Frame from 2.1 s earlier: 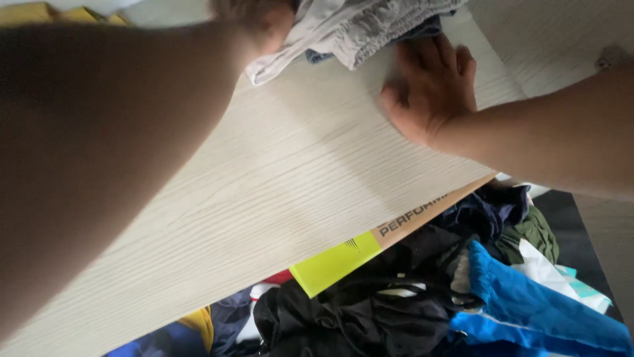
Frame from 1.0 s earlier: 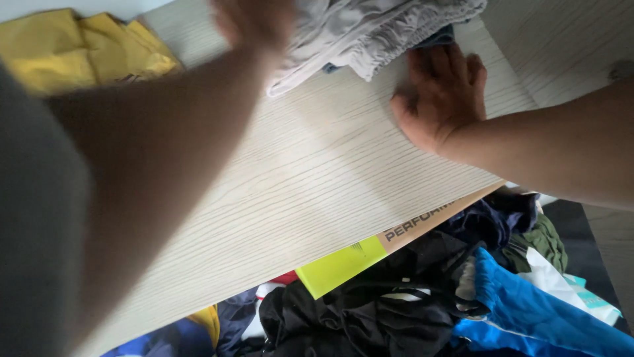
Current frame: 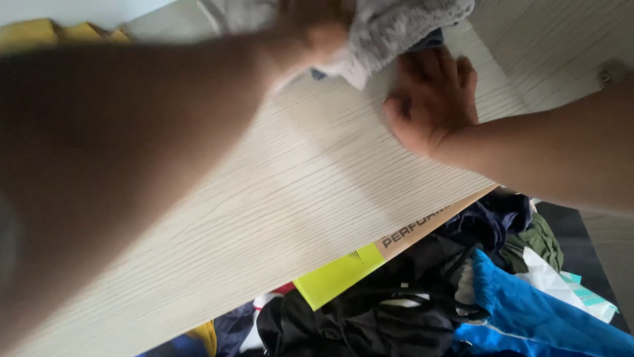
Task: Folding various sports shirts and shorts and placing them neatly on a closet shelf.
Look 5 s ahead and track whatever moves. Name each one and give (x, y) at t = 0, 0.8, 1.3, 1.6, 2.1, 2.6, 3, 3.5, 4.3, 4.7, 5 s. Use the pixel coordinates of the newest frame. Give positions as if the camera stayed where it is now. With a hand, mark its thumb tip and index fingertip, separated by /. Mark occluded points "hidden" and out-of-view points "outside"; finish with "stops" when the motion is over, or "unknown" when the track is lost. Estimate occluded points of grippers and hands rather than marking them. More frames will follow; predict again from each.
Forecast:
light grey shorts: (362, 28) (340, 42) stops
navy blue shorts: (234, 329) (234, 329) (234, 329) (234, 329) (234, 329) (234, 329) (234, 329) (234, 329) outside outside outside
left hand: (347, 6)/outside (347, 128)/(321, 73) (373, 200)/(360, 155) (405, 305)/(393, 247) outside outside outside outside outside outside outside
right hand: (394, 104)/(402, 57) (406, 119)/(420, 73) (402, 125)/(407, 92) (401, 242)/(382, 201) outside outside outside outside outside outside unknown

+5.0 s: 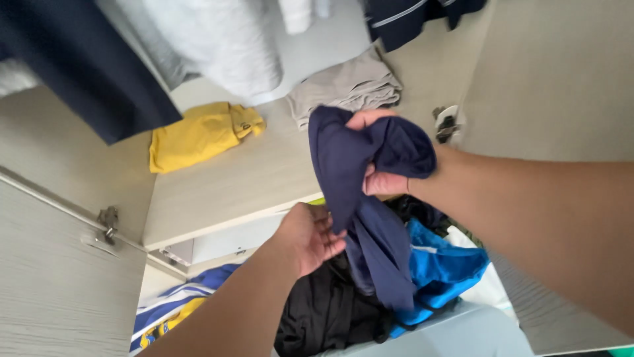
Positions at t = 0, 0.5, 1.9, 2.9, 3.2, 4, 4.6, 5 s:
navy blue shorts: (362, 193) (341, 220) (189, 303) (319, 315) (249, 276) (289, 278) (257, 283) (240, 266)
left hand: (325, 212)/(338, 210) (298, 190)/(302, 194) unknown
right hand: (358, 131)/(358, 144) (354, 96)/(348, 110) outside/(208, 349) outside (256, 266)/(252, 235) (303, 212)/(251, 182) (364, 151)/(359, 80) (296, 150)/(283, 90)

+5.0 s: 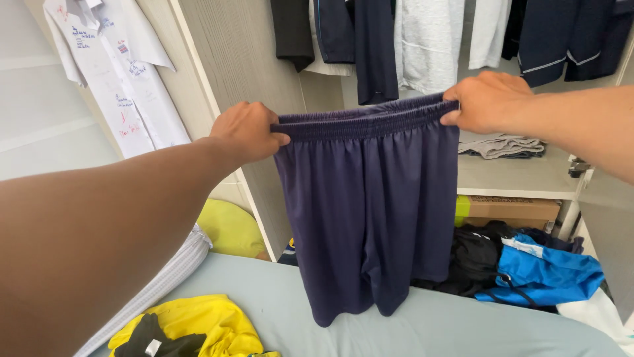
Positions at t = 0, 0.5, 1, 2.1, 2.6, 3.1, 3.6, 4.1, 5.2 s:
navy blue shorts: (369, 203) (373, 203) (371, 219) (355, 229) (397, 240) (384, 181) (355, 220) (441, 180) (401, 185)
left hand: (286, 142)/(275, 134) (260, 137)/(251, 125) (291, 155)/(284, 153) (270, 172)/(269, 160) (281, 177)/(285, 164) (256, 120)/(261, 104) (349, 65)/(349, 54) (362, 158)/(351, 157) (310, 89)/(311, 94)
right hand: (443, 126)/(445, 105) (478, 119)/(490, 95) (449, 154)/(449, 147) (428, 149)/(434, 151) (463, 143)/(449, 135) (492, 90)/(473, 84) (372, 122)/(370, 86) (423, 18)/(413, 21) (467, 84)/(456, 81)

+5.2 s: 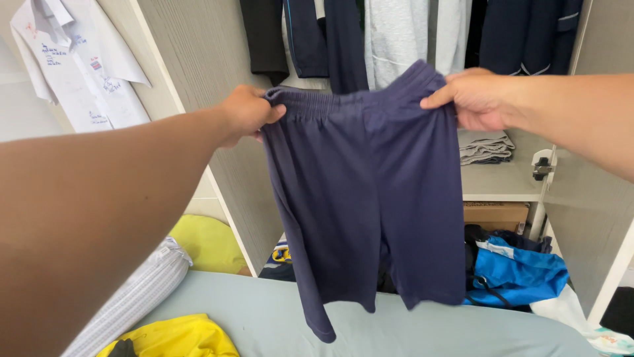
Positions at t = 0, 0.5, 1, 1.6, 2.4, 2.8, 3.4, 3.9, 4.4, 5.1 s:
navy blue shorts: (371, 193) (368, 240) (375, 253) (375, 208) (375, 192) (376, 216) (371, 211) (382, 240) (377, 260) (379, 263)
left hand: (282, 108)/(283, 113) (268, 163)/(296, 132) (267, 190)/(285, 179) (298, 143)/(286, 140) (274, 104)/(265, 91) (278, 124)/(267, 128) (273, 132)/(255, 136) (348, 141)/(353, 143) (345, 150)/(351, 154) (352, 159)/(363, 157)
right hand: (421, 100)/(413, 98) (419, 153)/(396, 144) (423, 175)/(439, 172) (430, 117)/(456, 110) (438, 79)/(437, 94) (443, 93)/(434, 114) (430, 105)/(429, 111) (360, 143)/(358, 154) (361, 166)/(352, 171) (354, 168)/(351, 169)

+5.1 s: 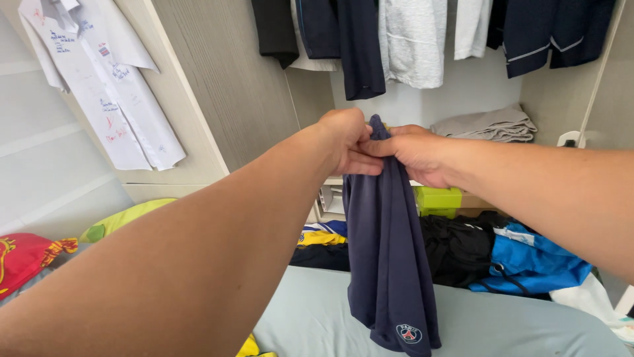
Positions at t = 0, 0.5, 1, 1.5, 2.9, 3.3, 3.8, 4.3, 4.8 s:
navy blue shorts: (388, 243) (388, 215) (366, 226) (361, 232) (342, 302) (343, 312) (364, 317) stops
yellow jersey with blue numbers: (322, 238) (322, 238) (322, 238) (322, 238) (322, 238) (322, 238) (322, 238) (324, 224) (420, 210)
left hand: (362, 134)/(373, 132) (364, 161)/(362, 140) (327, 143)/(321, 130) (325, 214)/(327, 195) outside/(355, 345) outside (328, 283)/(322, 276) (344, 279)/(339, 278) (418, 201)/(421, 205)
right hand: (364, 144)/(360, 145) (394, 115)/(377, 112) (386, 140)/(379, 137) (408, 203)/(402, 200) outside/(374, 340) (402, 356)/outside (409, 347)/(373, 315) (400, 347)/(370, 312) (353, 243)/(352, 244)

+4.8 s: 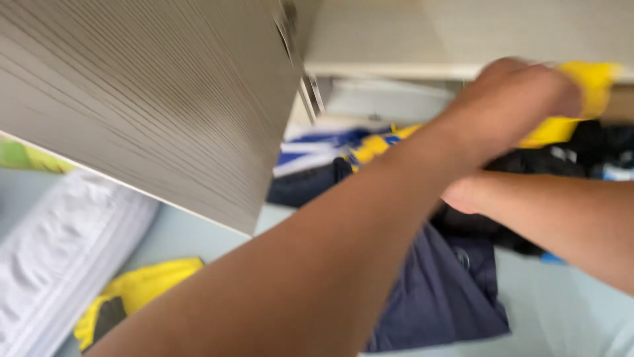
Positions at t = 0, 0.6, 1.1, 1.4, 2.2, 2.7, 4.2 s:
yellow jersey with blue numbers: (555, 114) outside hidden hidden hidden hidden hidden
left hand: (565, 98)/(557, 101) outside unknown
right hand: (397, 166)/(390, 158) outside unknown

